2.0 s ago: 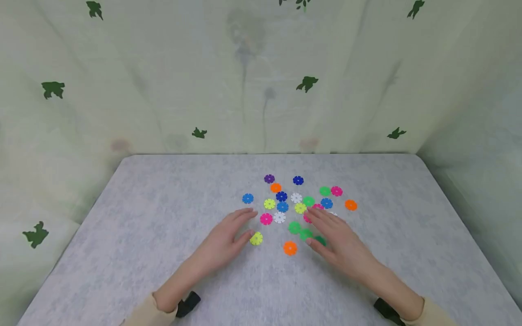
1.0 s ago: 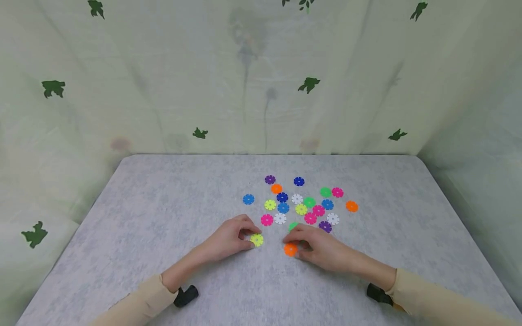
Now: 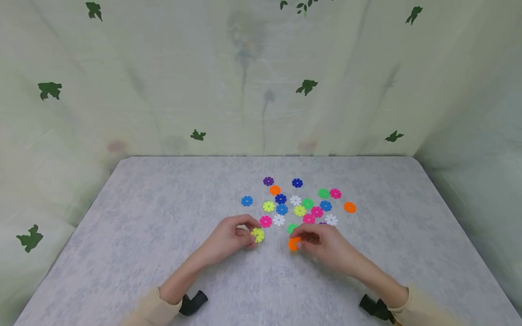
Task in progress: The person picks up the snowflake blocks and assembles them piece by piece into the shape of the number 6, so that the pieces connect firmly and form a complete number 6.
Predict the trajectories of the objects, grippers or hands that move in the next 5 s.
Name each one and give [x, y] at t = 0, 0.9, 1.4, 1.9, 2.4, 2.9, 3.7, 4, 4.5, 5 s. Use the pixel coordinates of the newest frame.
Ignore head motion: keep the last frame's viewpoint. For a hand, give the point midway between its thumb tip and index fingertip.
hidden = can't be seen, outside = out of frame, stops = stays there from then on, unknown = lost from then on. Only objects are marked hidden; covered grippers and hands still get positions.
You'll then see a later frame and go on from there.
yellow snowflake block: [258, 235] [268, 232] [274, 239] [274, 245] [271, 240] [268, 237] [269, 237] [269, 238] [273, 242] [273, 247]
orange snowflake block: [294, 244] [289, 230] [284, 234] [280, 240] [279, 233] [276, 230] [277, 229] [276, 230] [279, 235] [281, 242]
left hand: [250, 234] [263, 229] [267, 235] [268, 241] [268, 236] [265, 233] [265, 233] [265, 233] [269, 238] [270, 242]
right hand: [288, 243] [283, 229] [278, 233] [274, 239] [283, 234] [285, 229] [288, 233] [289, 231] [286, 227] [284, 233]

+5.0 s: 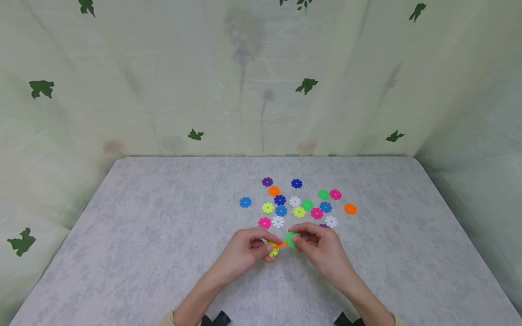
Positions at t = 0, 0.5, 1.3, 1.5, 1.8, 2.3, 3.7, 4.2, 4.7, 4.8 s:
yellow snowflake block: [272, 250] [273, 247] [274, 254] [272, 259] [271, 261] [273, 259] [277, 263] [275, 269] [274, 274] [275, 273]
orange snowflake block: [281, 245] [279, 242] [282, 245] [279, 249] [276, 251] [273, 247] [277, 251] [277, 257] stops
light green snowflake block: [291, 240] [291, 238] [288, 238] [286, 239] [282, 240] [276, 236] [277, 240] [279, 243] [280, 250] [281, 249]
light green snowflake block: [307, 247] [307, 247] [307, 247] [307, 247] [307, 247] [307, 247] [297, 232] [287, 237] [284, 243] [285, 241]
left hand: [269, 245] [269, 242] [275, 240] [277, 241] [273, 242] [268, 233] [269, 236] [272, 240] [274, 244] [275, 243]

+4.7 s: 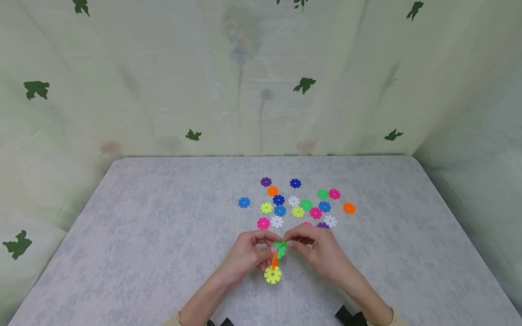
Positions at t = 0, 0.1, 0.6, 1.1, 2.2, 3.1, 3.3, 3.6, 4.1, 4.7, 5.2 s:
yellow snowflake block: [272, 274] [274, 273] [272, 268] [275, 268] [275, 271] [273, 277] [273, 278] [273, 278] [280, 284] [283, 285] [287, 289]
orange snowflake block: [274, 262] [275, 260] [272, 256] [273, 256] [275, 259] [275, 264] [274, 265] [275, 265] [278, 272] [278, 274] [280, 277]
light green snowflake block: [279, 251] [280, 249] [274, 245] [274, 244] [277, 247] [279, 253] [278, 253] [279, 255] [277, 260] [272, 262] [273, 265]
light green snowflake block: [283, 244] [284, 242] [279, 237] [280, 235] [283, 239] [286, 245] [285, 246] [286, 247] [283, 250] [276, 252] [275, 253]
dark green snowflake block: [321, 253] [321, 253] [321, 253] [323, 252] [300, 231] [295, 239] [294, 240] [294, 241] [290, 240] [280, 241] [277, 242]
right hand: [278, 242] [278, 240] [304, 239] [314, 252] [292, 228] [286, 236] [285, 237] [285, 237] [283, 238] [291, 235] [306, 226]

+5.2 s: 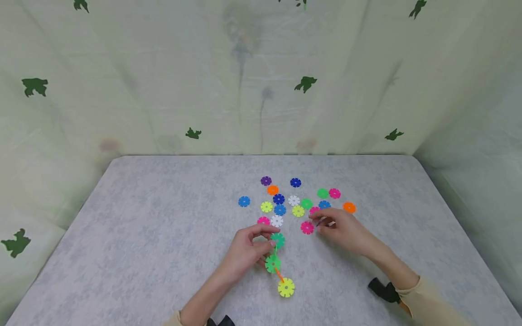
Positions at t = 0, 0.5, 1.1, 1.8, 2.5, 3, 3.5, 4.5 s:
yellow snowflake block: [286, 288] [291, 285] [295, 283] [296, 291] [293, 302] [291, 306] [292, 302] [302, 286]
orange snowflake block: [280, 276] [283, 274] [286, 272] [288, 279] [284, 288] [283, 291] [283, 287] [290, 277]
light green snowflake block: [272, 264] [274, 264] [277, 263] [279, 268] [277, 276] [277, 279] [277, 276] [280, 269]
light green snowflake block: [275, 253] [274, 252] [276, 251] [279, 255] [279, 264] [279, 266] [278, 263] [277, 257]
dark green snowflake block: [277, 241] [276, 241] [276, 240] [279, 244] [281, 253] [281, 255] [281, 250] [276, 245]
pink snowflake block: [307, 227] [307, 228] [307, 231] [292, 235] [289, 245] [290, 246] [289, 240] [282, 233]
left hand: [270, 237] [268, 237] [270, 237] [273, 240] [275, 248] [277, 250] [277, 245] [271, 241]
right hand: [306, 225] [300, 229] [300, 230] [287, 233] [283, 242] [283, 245] [287, 235] [313, 231]

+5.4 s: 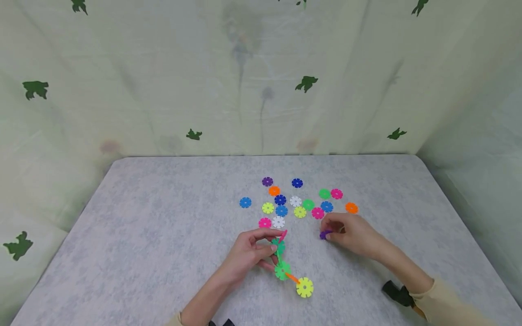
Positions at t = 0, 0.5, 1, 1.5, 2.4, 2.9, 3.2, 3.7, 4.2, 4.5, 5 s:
yellow snowflake block: [304, 287] [303, 289] [303, 294] [299, 302] [296, 303] [296, 303] [296, 303] [296, 303] [296, 301] [297, 292] [292, 243]
orange snowflake block: [293, 278] [291, 279] [292, 283] [289, 290] [296, 291] [300, 281] [298, 280] [282, 276] [280, 277] [283, 281] [287, 285]
light green snowflake block: [283, 271] [282, 271] [282, 273] [280, 280] [284, 284] [288, 279] [286, 278] [272, 273] [269, 274] [271, 277] [275, 281]
light green snowflake block: [280, 258] [279, 258] [280, 261] [280, 267] [279, 272] [281, 270] [279, 269] [265, 263] [263, 263] [265, 266] [270, 269]
dark green snowflake block: [278, 246] [278, 246] [281, 250] [282, 256] [275, 261] [274, 260] [271, 258] [259, 252] [256, 253] [259, 255] [263, 258]
pink snowflake block: [283, 236] [284, 236] [287, 239] [287, 248] [281, 251] [275, 248] [272, 246] [260, 240] [259, 241] [262, 244] [266, 246]
purple snowflake block: [325, 235] [312, 232] [301, 230] [297, 238] [284, 239] [277, 237] [273, 234] [263, 229] [262, 230] [265, 232] [270, 235]
left hand: [273, 240] [274, 240] [277, 243] [278, 251] [277, 239] [268, 236] [264, 232] [254, 225] [252, 226] [255, 229] [260, 229]
right hand: [317, 235] [303, 231] [294, 227] [290, 236] [276, 236] [301, 231] [316, 232] [293, 282] [287, 300] [290, 289] [284, 241]

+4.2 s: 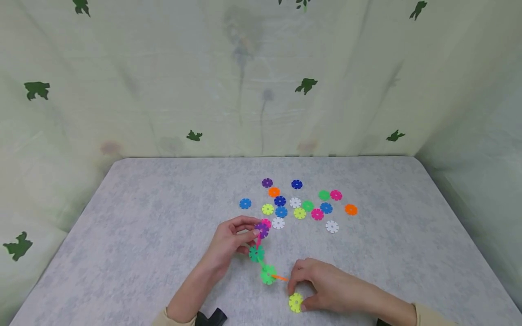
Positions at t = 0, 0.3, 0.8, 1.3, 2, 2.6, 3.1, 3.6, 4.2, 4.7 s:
yellow snowflake block: [296, 302] [297, 293] [291, 244] [287, 236] [280, 233] [276, 232] [278, 232] [280, 235] [284, 239] [284, 246]
orange snowflake block: [280, 278] [283, 282] [287, 286] [288, 296] [294, 290] [300, 282] [300, 283] [305, 287] [307, 293] [301, 300]
light green snowflake block: [269, 275] [271, 278] [275, 282] [276, 290] [282, 288] [288, 283] [287, 284] [292, 288] [294, 293] [289, 298]
light green snowflake block: [263, 264] [265, 267] [269, 270] [271, 278] [274, 278] [279, 274] [278, 275] [283, 279] [284, 282] [281, 287]
dark green snowflake block: [256, 254] [259, 256] [263, 259] [266, 265] [267, 266] [270, 265] [270, 266] [274, 270] [276, 273] [273, 276]
pink snowflake block: [259, 242] [262, 244] [266, 247] [271, 252] [269, 254] [269, 253] [270, 253] [273, 257] [275, 260] [273, 264]
purple snowflake block: [262, 231] [265, 233] [269, 236] [275, 242] [271, 242] [270, 241] [271, 242] [275, 245] [278, 249] [277, 254]
white snowflake block: [332, 226] [332, 226] [332, 226] [332, 226] [332, 226] [332, 226] [333, 228] [316, 230] [300, 232] [295, 239]
left hand: [252, 227] [255, 229] [260, 230] [266, 236] [266, 238] [264, 235] [266, 235] [269, 239] [272, 241] [273, 247]
right hand: [287, 301] [290, 290] [284, 242] [281, 234] [281, 232] [326, 224] [325, 227] [307, 228] [291, 229] [286, 236]

